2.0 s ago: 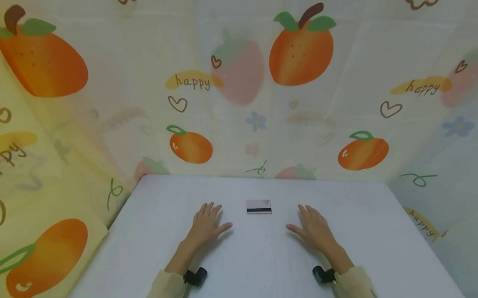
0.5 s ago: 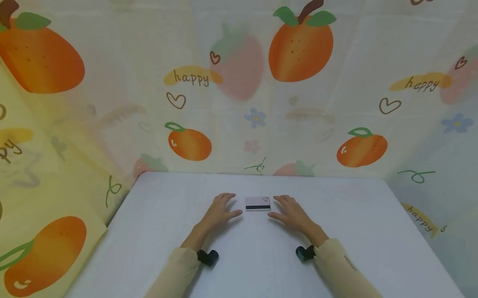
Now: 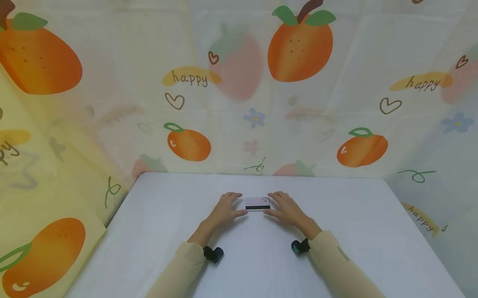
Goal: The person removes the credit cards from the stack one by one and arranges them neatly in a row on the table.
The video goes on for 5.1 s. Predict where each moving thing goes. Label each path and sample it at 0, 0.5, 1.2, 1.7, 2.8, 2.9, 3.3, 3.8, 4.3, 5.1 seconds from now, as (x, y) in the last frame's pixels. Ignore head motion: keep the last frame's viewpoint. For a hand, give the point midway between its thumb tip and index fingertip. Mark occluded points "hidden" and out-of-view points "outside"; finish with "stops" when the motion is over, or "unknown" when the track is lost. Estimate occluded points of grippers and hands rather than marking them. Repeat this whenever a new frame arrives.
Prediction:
pale pink card with black stripe: (258, 204) (257, 203) (257, 203) (257, 203) (256, 205) (254, 207) (246, 216) (231, 221) (216, 227) (191, 236)
left hand: (241, 203) (246, 202) (246, 203) (246, 203) (244, 206) (242, 208) (234, 217) (219, 222) (203, 228) (180, 237)
right hand: (262, 202) (259, 202) (260, 204) (259, 204) (257, 207) (255, 208) (249, 217) (234, 222) (220, 227) (195, 236)

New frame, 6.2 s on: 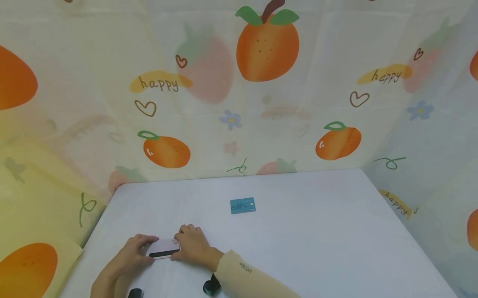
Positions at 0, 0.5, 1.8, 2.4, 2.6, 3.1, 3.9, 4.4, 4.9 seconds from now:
left hand: (153, 249) (153, 249) (171, 227) (192, 217) (201, 215) (216, 211) (225, 206) (230, 205) (231, 205)
right hand: (169, 247) (170, 247) (191, 227) (208, 212) (215, 209) (230, 205) (243, 203) stops

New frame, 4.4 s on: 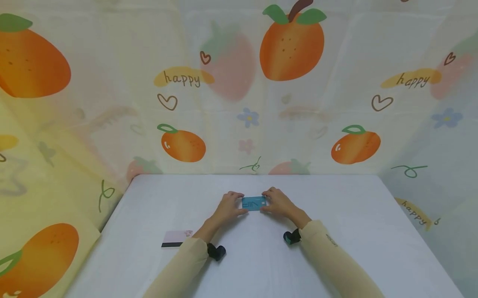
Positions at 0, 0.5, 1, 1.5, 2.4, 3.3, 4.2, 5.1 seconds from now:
teal credit card: (254, 203) (254, 203) (254, 204) (254, 204) (253, 202) (251, 205) (248, 210) (242, 219)
left hand: (242, 203) (243, 203) (243, 203) (243, 204) (243, 203) (240, 203) (236, 209) (229, 218)
right hand: (257, 202) (257, 203) (257, 204) (257, 203) (255, 202) (254, 203) (250, 209) (245, 217)

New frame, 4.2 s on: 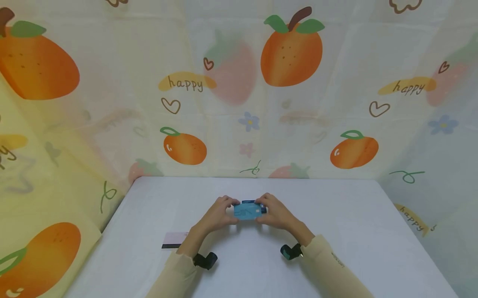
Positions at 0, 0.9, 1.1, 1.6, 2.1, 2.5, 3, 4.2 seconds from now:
teal credit card: (248, 211) (242, 220) (239, 222) (231, 230) (221, 232) (213, 235) (207, 238) (206, 241)
left hand: (236, 211) (229, 220) (227, 223) (219, 230) (208, 233) (201, 236) (195, 239) (193, 241)
right hand: (250, 211) (244, 220) (242, 222) (233, 229) (223, 231) (216, 234) (210, 236) (208, 240)

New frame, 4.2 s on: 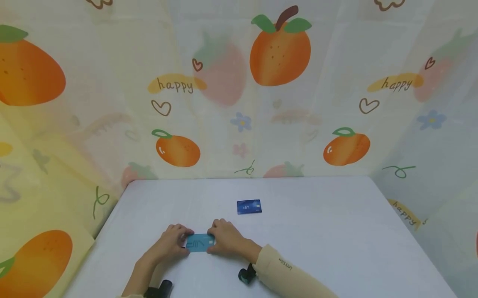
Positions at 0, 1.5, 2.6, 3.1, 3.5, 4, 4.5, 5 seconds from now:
left hand: (188, 243) (193, 226) (220, 213) (230, 210) (233, 208) (238, 208) stops
right hand: (203, 242) (213, 224) (236, 213) (247, 209) (250, 207) stops

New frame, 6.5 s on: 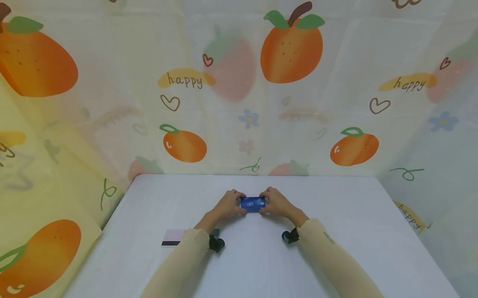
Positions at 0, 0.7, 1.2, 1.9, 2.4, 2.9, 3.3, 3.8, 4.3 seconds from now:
dark blue credit card: (252, 204) (250, 206) (250, 209) (249, 214) (243, 221) (238, 227) (235, 232) (234, 234) (233, 236)
left hand: (243, 203) (240, 206) (239, 208) (237, 214) (232, 220) (227, 227) (224, 232) (223, 234) (222, 236)
right hand: (255, 204) (252, 206) (252, 209) (251, 214) (246, 220) (242, 227) (238, 232) (237, 234) (236, 236)

